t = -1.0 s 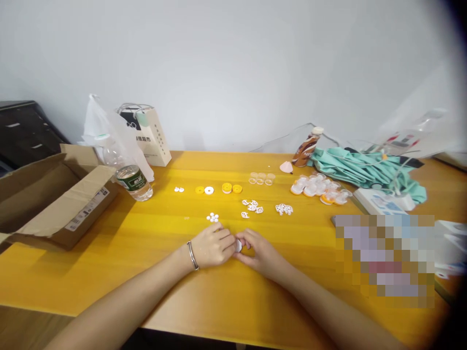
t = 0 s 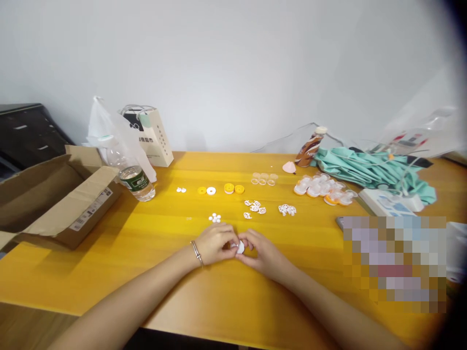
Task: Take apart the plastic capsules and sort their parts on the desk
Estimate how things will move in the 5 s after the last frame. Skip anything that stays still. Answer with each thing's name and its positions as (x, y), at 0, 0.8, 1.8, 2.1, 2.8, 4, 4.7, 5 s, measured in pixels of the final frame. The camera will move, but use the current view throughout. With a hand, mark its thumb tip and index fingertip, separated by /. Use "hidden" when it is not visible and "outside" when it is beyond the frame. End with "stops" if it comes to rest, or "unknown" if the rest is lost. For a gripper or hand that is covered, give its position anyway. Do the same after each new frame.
white plastic disc with centre hole: (240, 247) (239, 246) (240, 245) (239, 245) (237, 244) (238, 244) (197, 189) (201, 190)
left hand: (237, 247)/(238, 246) (238, 246)/(238, 244) (238, 243)/(236, 242) (237, 241)/(236, 241) (181, 215)/(180, 216) (237, 252)/(240, 236) (200, 192)/(198, 186) (203, 191)/(200, 184)
right hand: (238, 254)/(239, 249) (238, 253)/(238, 247) (240, 250)/(238, 243) (239, 250)/(237, 245) (240, 250)/(237, 244) (242, 253)/(240, 241) (244, 252)/(246, 239) (243, 252)/(246, 240)

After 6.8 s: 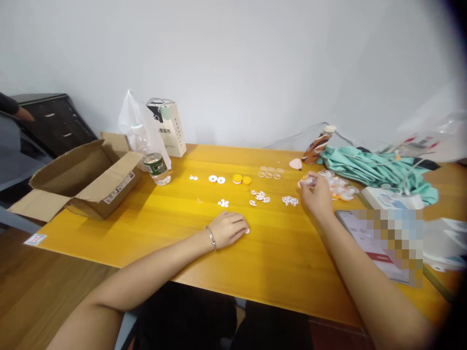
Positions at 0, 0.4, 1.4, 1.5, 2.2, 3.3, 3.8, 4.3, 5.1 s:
small white gear: (247, 230) (196, 179) (191, 181) stops
clear plastic dome: (309, 182) (255, 219) (250, 223) stops
left hand: (247, 228)/(246, 228) (195, 180)/(194, 181) (248, 229)/(261, 217) (247, 228)/(259, 219) (252, 230)/(245, 223) (248, 231)/(257, 214) (250, 230)/(253, 221) (249, 230)/(254, 222) (249, 235)/(250, 215)
right hand: (299, 183)/(305, 175) (253, 224)/(250, 211) (245, 232)/(245, 225) (244, 234)/(244, 225) (242, 236)/(242, 231) (243, 233)/(245, 225) (243, 234)/(246, 224) (243, 234)/(247, 224) (243, 231)/(252, 217)

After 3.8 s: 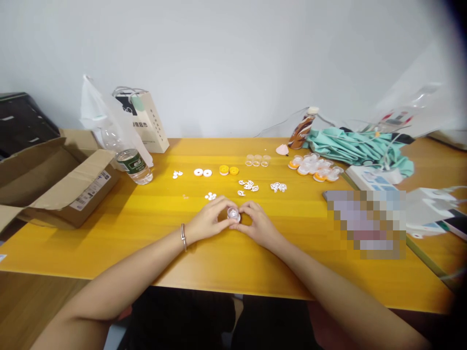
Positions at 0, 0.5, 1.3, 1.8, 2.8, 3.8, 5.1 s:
clear plastic dome: (233, 213) (233, 215) (237, 212) (238, 215) (274, 165) (271, 160) (271, 160)
right hand: (232, 226)/(235, 215) (231, 226)/(235, 215) (231, 223)/(239, 207) (233, 219)/(231, 202) (276, 165)/(280, 158) (234, 223)/(234, 217) (239, 212)/(242, 211)

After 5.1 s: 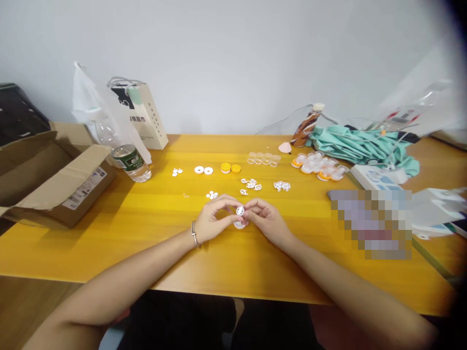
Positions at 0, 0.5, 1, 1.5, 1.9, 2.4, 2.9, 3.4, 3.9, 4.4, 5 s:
flat white plastic clip: hidden hidden (245, 207) (244, 205) (255, 190) (249, 190) stops
left hand: (242, 217)/(243, 208) (238, 213)/(244, 205) (240, 212)/(243, 204) (239, 209)/(241, 202) (237, 209)/(239, 201) (238, 210)/(239, 201) (236, 205)/(242, 201) (241, 212)/(240, 201) (240, 214)/(240, 205) stops
right hand: (243, 212)/(246, 211) (243, 208)/(240, 208) (243, 204)/(241, 206) (242, 202)/(243, 206) (258, 188)/(257, 188) (257, 186)/(257, 184) (238, 213)/(235, 211) (241, 212)/(239, 212) (243, 209)/(241, 207) (242, 211)/(239, 211) (243, 212)/(242, 213)

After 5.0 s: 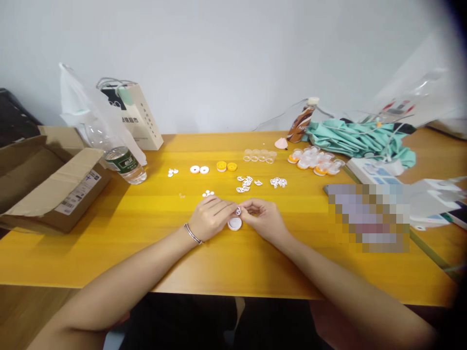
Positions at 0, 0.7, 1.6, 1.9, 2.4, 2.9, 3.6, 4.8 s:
small white plastic hub: (238, 211) (238, 212) (238, 210) (237, 210) (236, 210) (236, 210) (233, 208) (226, 203)
flat white plastic clip: hidden hidden hidden hidden hidden hidden (240, 206) (257, 184)
left hand: (233, 213)/(239, 208) (235, 214)/(239, 208) (235, 214)/(238, 208) (234, 213)/(237, 206) (234, 214)/(237, 206) (234, 214)/(239, 206) (234, 213)/(237, 203) (228, 207)/(230, 197)
right hand: (238, 211)/(238, 211) (238, 210)/(238, 212) (239, 209)/(237, 208) (238, 208)/(237, 208) (240, 205)/(237, 212) (241, 205)/(241, 213) (241, 205)/(245, 213) (257, 184)/(261, 185)

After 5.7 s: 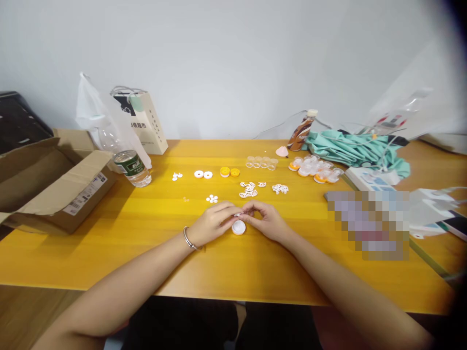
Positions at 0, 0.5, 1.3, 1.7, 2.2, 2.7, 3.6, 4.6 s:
round white capsule lid: (239, 227) (239, 227) (239, 227) (239, 224) (239, 223) (240, 223) (250, 175) (233, 171)
small white plastic hub: (239, 215) (267, 184) (289, 189) stops
left hand: (238, 219)/(246, 211) (235, 216)/(241, 204) (238, 226)/(242, 214) (240, 235)/(239, 223) (242, 233)/(241, 222) (242, 233)/(239, 221) (237, 229)/(239, 219) (237, 229)/(239, 219)
right hand: (240, 216)/(240, 214) (270, 188)/(268, 191) (294, 185)/(302, 195) (246, 233)/(248, 216) (240, 231)/(242, 222) (238, 232)/(243, 223) (248, 179)/(249, 170) (241, 170)/(241, 164)

